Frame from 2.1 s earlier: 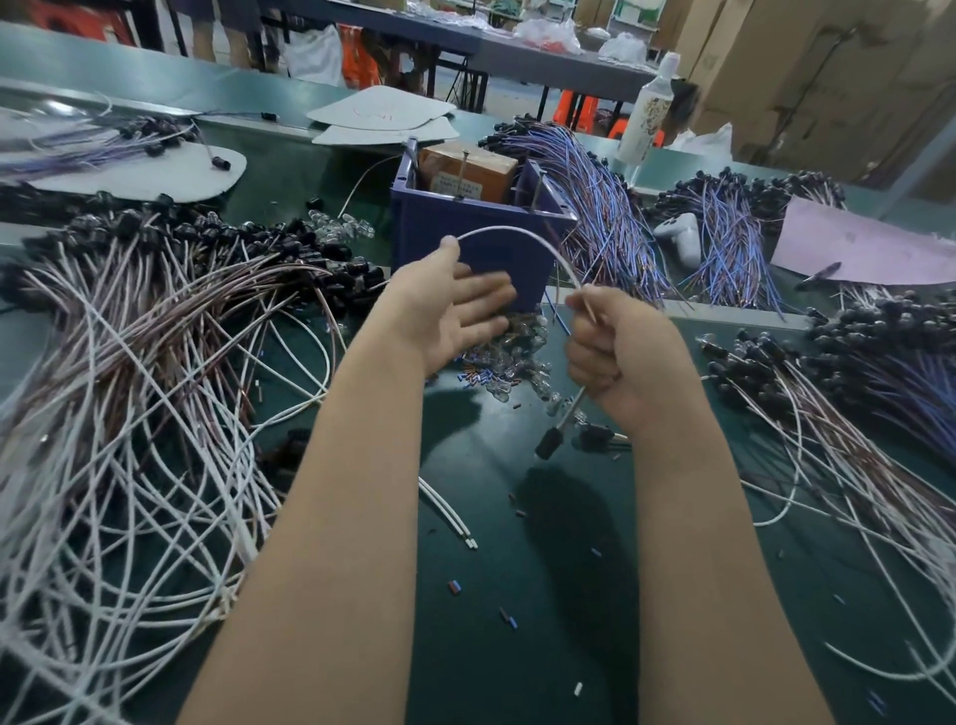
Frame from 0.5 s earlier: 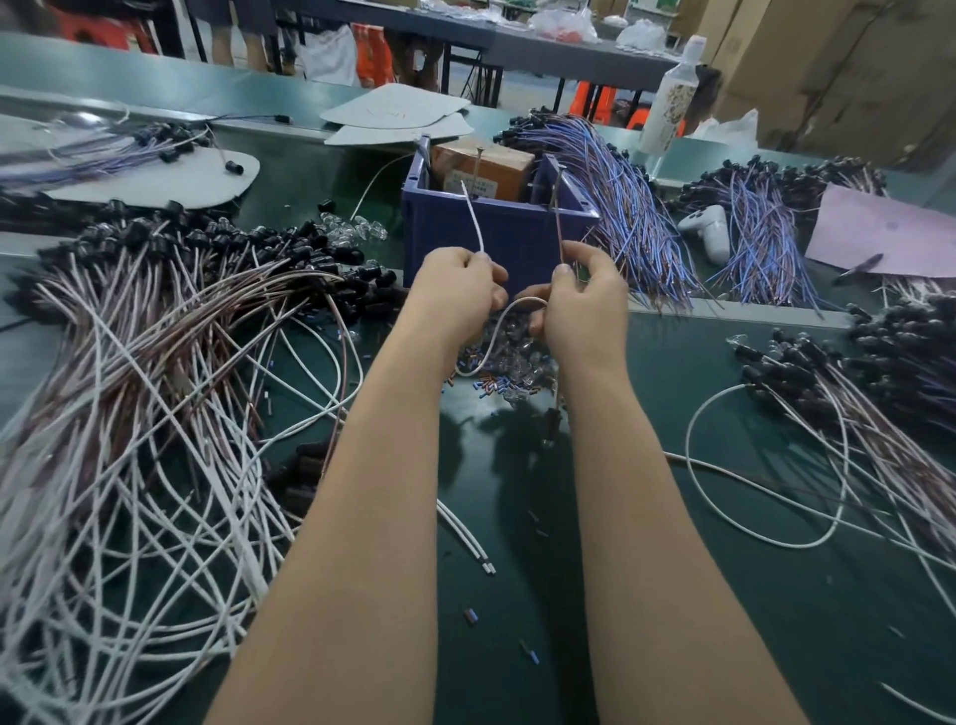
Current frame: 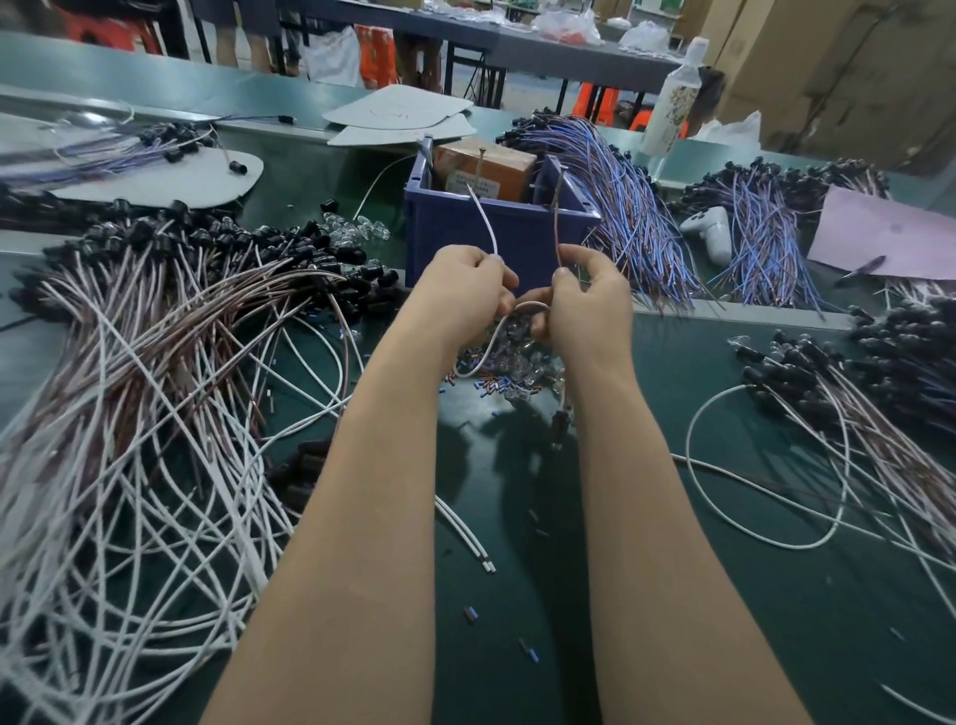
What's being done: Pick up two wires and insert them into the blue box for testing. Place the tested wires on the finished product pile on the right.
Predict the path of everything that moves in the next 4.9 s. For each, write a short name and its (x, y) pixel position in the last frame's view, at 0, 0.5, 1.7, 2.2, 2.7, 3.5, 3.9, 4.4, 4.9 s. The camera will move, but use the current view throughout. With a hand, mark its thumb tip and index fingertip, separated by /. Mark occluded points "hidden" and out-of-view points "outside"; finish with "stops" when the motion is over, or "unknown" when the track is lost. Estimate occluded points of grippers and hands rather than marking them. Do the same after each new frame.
white and brown wire pair with black bulb socket: (505, 318) (507, 318) hidden outside (894, 415) hidden hidden hidden hidden
white wire lead with black sockets: (724, 472) (724, 472) (724, 472) (724, 472) (724, 472) (716, 302) (891, 384) hidden hidden

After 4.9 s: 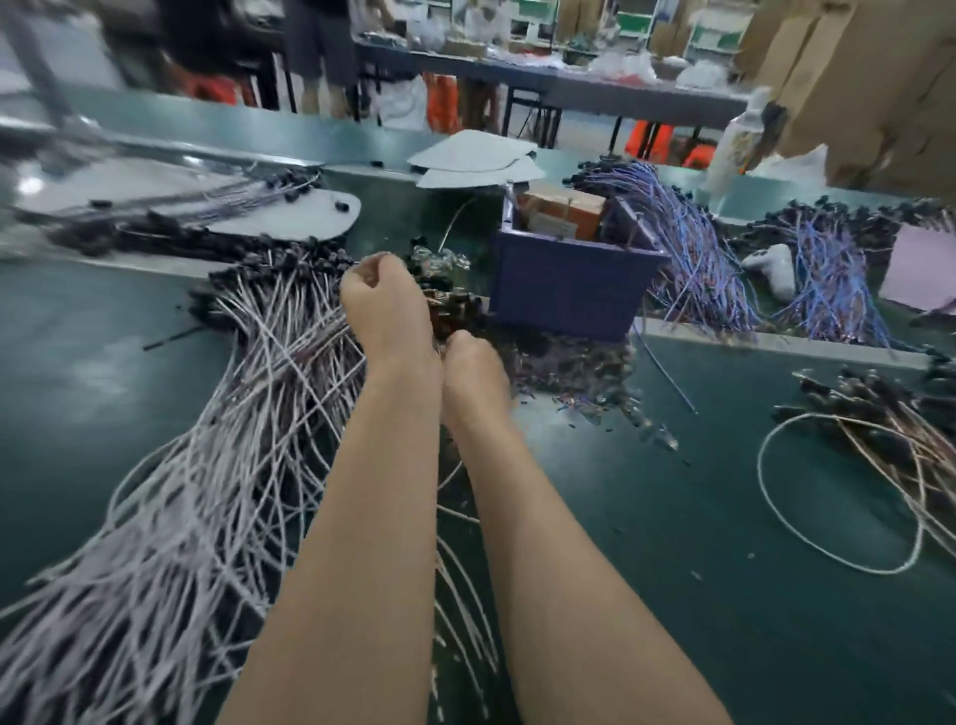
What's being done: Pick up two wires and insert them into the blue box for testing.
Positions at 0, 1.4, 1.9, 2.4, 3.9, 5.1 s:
white and brown wire pair with black bulb socket: hidden (726, 313) (719, 358) (706, 354) (690, 278) (720, 353)
left hand: (392, 268)/(396, 258) (661, 324)/(674, 362) (631, 359)/(643, 375) (624, 368)/(635, 390) (619, 329)/(633, 336) (633, 331)/(620, 319)
right hand: (437, 358)/(448, 353) (785, 326)/(781, 324) (677, 345)/(672, 358) (726, 347)/(717, 353) (613, 362)/(606, 362) (704, 338)/(690, 335)

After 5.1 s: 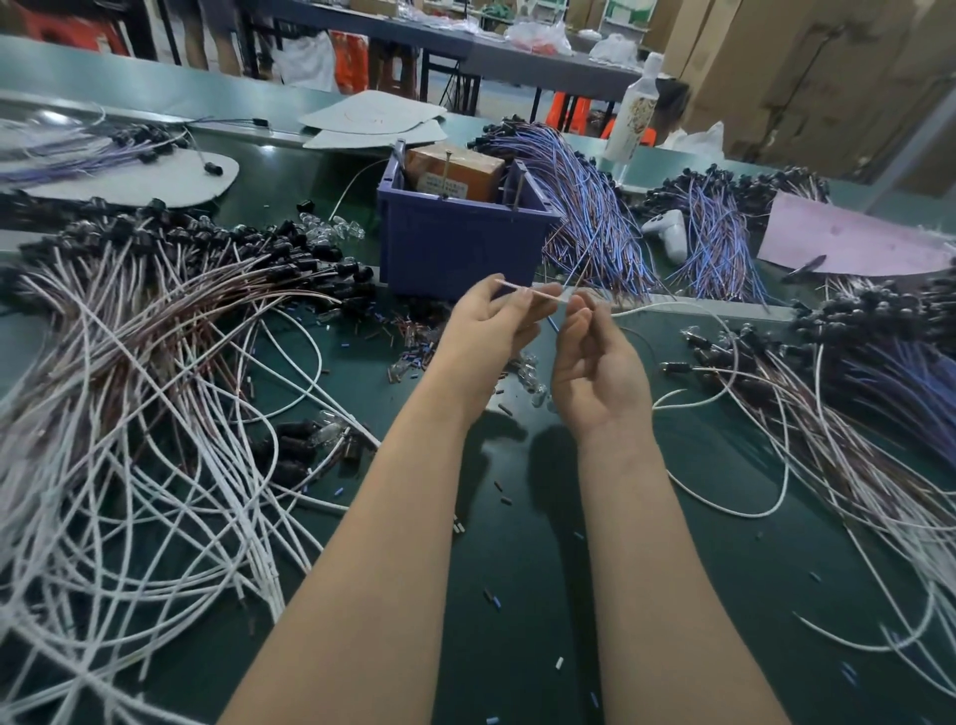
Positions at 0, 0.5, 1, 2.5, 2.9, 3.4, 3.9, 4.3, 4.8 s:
white and brown wire pair with black bulb socket: (605, 312) (480, 324) (494, 328) (479, 347) (474, 344) (438, 337) (454, 347) stops
left hand: (521, 294)/(513, 284) (372, 244)/(386, 240) (335, 132)/(353, 115) (441, 227)/(448, 223) (441, 230)/(448, 226) (420, 222)/(429, 214) (421, 231)/(429, 221) (426, 231)/(435, 222) (429, 231)/(436, 220)
right hand: (590, 298)/(575, 296) (538, 370)/(553, 373) (526, 243)/(498, 246) (511, 246)/(506, 243) (490, 256)/(487, 241) (471, 250)/(461, 254) (511, 271)/(514, 259) (509, 259)/(510, 238) (509, 261)/(507, 242)

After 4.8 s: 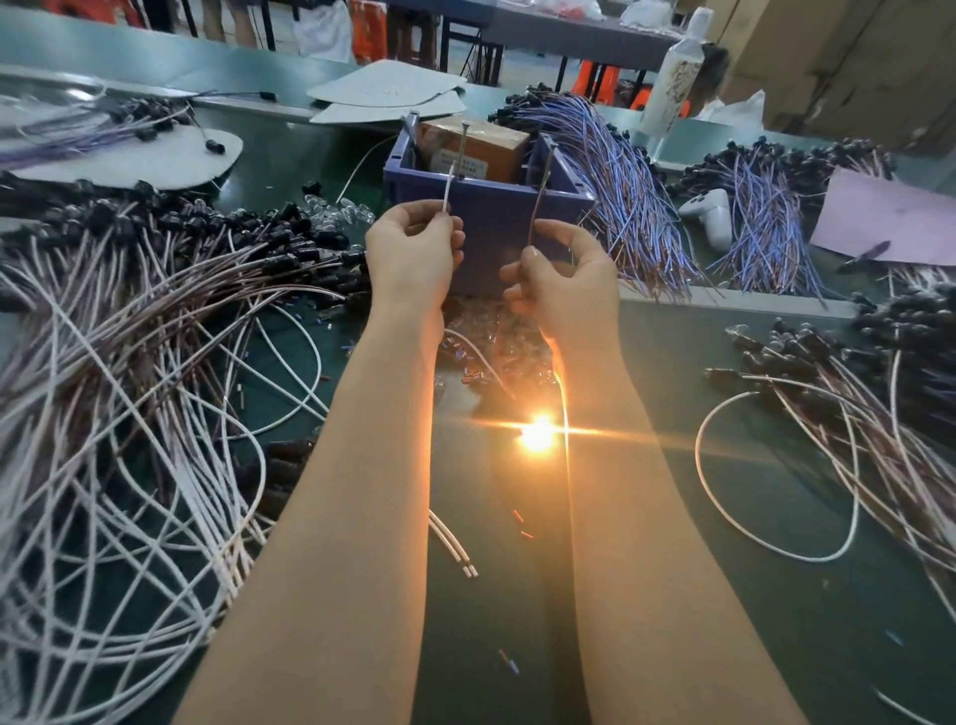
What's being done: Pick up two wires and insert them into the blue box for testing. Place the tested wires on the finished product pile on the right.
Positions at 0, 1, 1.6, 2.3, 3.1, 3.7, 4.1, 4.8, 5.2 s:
white and brown wire pair with black bulb socket: (475, 351) (655, 314) outside (914, 401) hidden hidden hidden hidden hidden
white and brown wire pair with black bulb socket: hidden hidden hidden hidden hidden (398, 263) (491, 298) (533, 311) (549, 310)
left hand: (442, 217)/(450, 205) (519, 98)/(454, 55) outside (869, 336)/(902, 344) (173, 241)/(175, 225) (459, 228)/(491, 254) (519, 277)/(544, 288) (506, 286)/(522, 326) (456, 279)/(476, 307)
right hand: (533, 253)/(531, 231) (835, 236)/(834, 254) outside outside (338, 323)/(349, 277) (525, 229)/(526, 245) (619, 265)/(597, 288) (642, 298)/(616, 303) (670, 306)/(643, 312)

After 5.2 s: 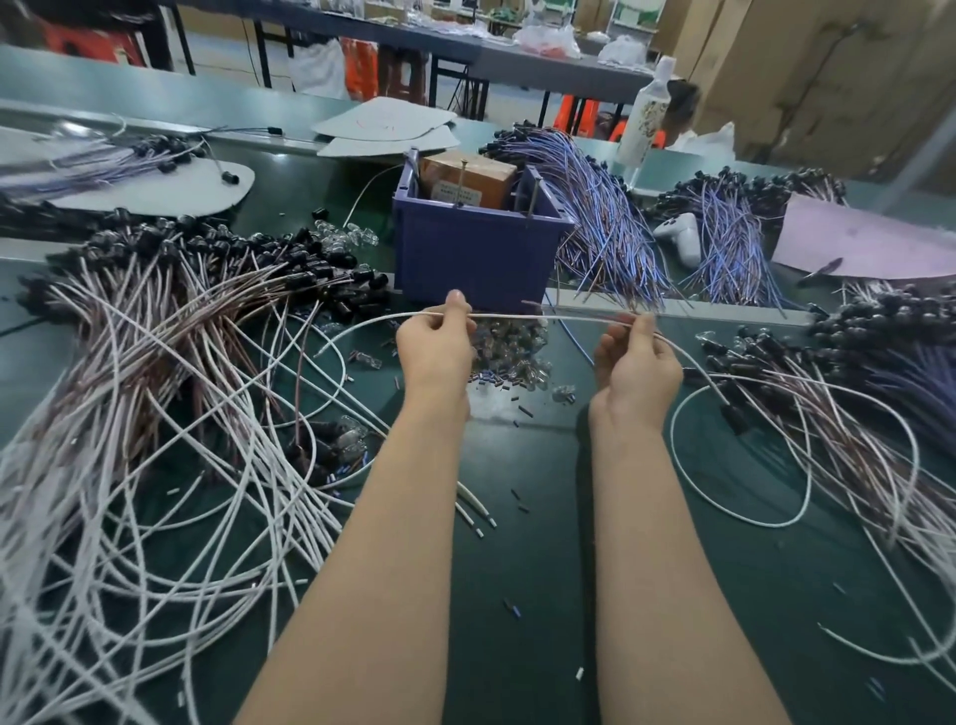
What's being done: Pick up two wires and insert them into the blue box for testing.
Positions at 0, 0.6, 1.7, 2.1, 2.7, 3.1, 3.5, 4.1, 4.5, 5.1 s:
white and brown wire pair with black bulb socket: (538, 317) (589, 307) (623, 318) (630, 312) (629, 314) (645, 321) (632, 313) (550, 358) (523, 354) (519, 308)
left hand: (457, 291)/(475, 315) (510, 312)/(534, 325) (491, 298)/(513, 312) (496, 297)/(513, 308) (504, 298)/(500, 322) (495, 299)/(501, 294) (519, 303)/(533, 304) (461, 221)/(480, 227) (477, 252)/(492, 259) (386, 235)/(401, 235)
right hand: (641, 313)/(618, 317) (537, 307)/(534, 311) (545, 305)/(539, 306) (539, 308)/(530, 316) (547, 309)/(535, 318) (551, 306)/(545, 311) (524, 306)/(509, 314) (477, 260)/(466, 283) (476, 257)/(472, 276) (567, 256)/(553, 252)

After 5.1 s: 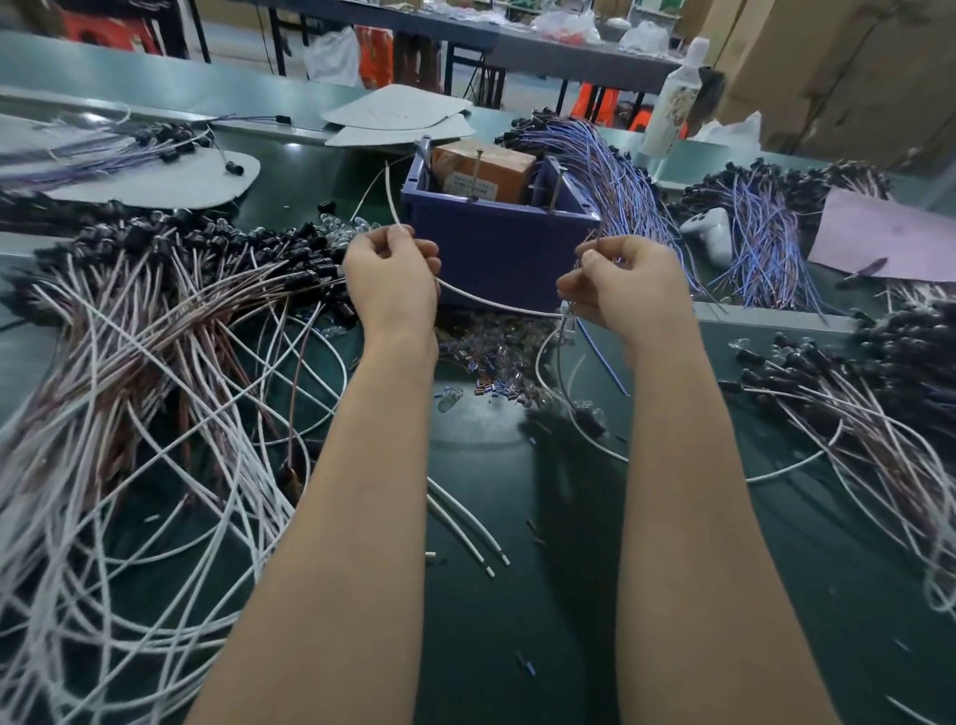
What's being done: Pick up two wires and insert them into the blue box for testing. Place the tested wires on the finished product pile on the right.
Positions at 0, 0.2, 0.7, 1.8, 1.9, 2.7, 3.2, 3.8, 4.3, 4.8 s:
white and brown wire pair with black bulb socket: (538, 314) (538, 315) (538, 311) (540, 318) (540, 318) (551, 315) (673, 257) (916, 297) outside outside
left hand: (393, 233)/(409, 233) (419, 232)/(433, 229) (461, 244)/(474, 241) (460, 239)/(475, 237) (460, 239)/(475, 238) (466, 233)/(484, 233) (652, 315)/(613, 293) (882, 374)/(845, 266) outside (943, 428)/(922, 440)
right hand: (592, 256)/(577, 253) (564, 256)/(549, 252) (555, 263)/(553, 239) (554, 284)/(554, 241) (555, 282)/(554, 238) (546, 266)/(535, 259) (749, 175)/(693, 180) outside outside outside

